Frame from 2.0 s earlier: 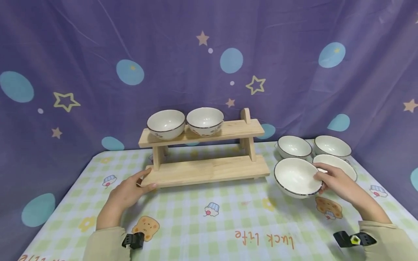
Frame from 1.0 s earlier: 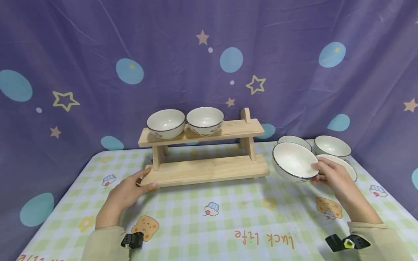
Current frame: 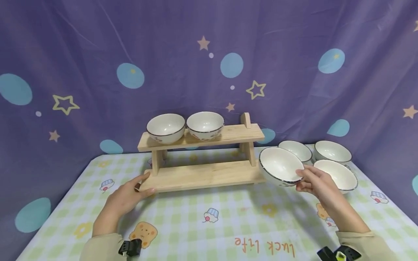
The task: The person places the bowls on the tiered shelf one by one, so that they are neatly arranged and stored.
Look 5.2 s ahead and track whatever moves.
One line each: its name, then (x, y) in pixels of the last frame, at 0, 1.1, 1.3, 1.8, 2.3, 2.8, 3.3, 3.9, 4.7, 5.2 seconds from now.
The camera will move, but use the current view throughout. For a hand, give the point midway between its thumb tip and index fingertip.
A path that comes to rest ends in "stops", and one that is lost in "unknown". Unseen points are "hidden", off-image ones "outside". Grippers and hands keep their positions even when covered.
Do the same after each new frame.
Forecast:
white ceramic bowl with dark rim: (281, 166) (260, 159) (256, 156) (252, 148) (248, 143) (248, 139) (251, 132) (247, 125) (244, 122) (243, 122)
right hand: (292, 168) (269, 158) (269, 154) (263, 146) (260, 140) (259, 138) (262, 131) (258, 125) (254, 121) (253, 119)

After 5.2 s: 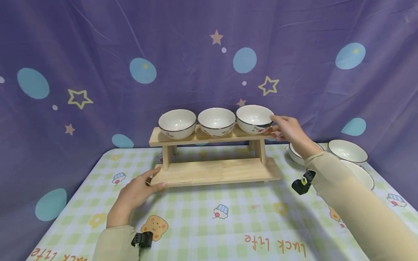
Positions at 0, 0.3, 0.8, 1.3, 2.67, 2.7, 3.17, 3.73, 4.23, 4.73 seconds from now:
right hand: (265, 117) (272, 118) (286, 129) (305, 142) (348, 153) (350, 154) (365, 159) (373, 165) (366, 173) unknown

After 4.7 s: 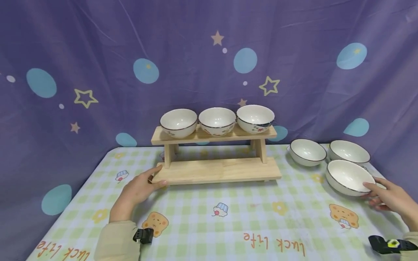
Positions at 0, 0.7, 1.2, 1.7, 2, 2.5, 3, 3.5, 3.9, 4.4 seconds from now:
white ceramic bowl with dark rim: (347, 178) (346, 176) (344, 176) (334, 174) (324, 173) (309, 173) (291, 172) (280, 170) (272, 168) (258, 167)

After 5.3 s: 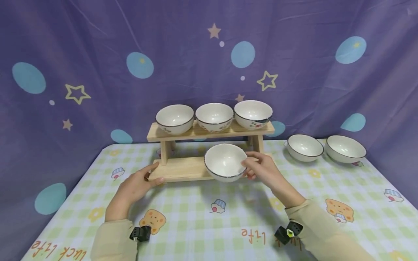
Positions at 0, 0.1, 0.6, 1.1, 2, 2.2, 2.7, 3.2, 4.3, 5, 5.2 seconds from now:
white ceramic bowl with dark rim: (226, 162) (223, 163) (209, 164) (195, 164) (184, 160) (182, 159) stops
right hand: (239, 156) (236, 157) (221, 159) (207, 159) (196, 157) (194, 157) (193, 157) (192, 157) (216, 164) (249, 156) (258, 153)

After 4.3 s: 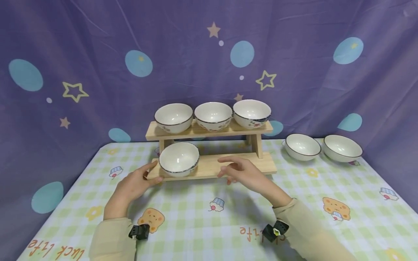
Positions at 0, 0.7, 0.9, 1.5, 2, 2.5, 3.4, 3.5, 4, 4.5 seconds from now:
right hand: (215, 163) (248, 155) (256, 152) (280, 143) (296, 141) (313, 143) (317, 150) (317, 150) (312, 152) (310, 152)

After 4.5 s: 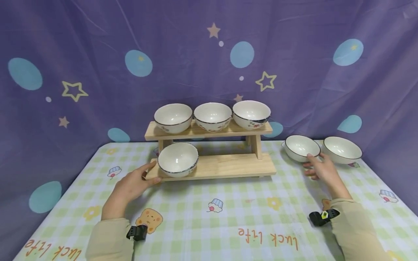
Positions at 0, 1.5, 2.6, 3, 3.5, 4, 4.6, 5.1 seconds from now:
white ceramic bowl with dark rim: (302, 149) (302, 149) (302, 147) (301, 147) (296, 148) (284, 153) (275, 155) (268, 155)
right hand: (309, 153) (305, 155) (310, 155) (310, 153) (306, 150) (295, 149) (287, 149) (280, 149)

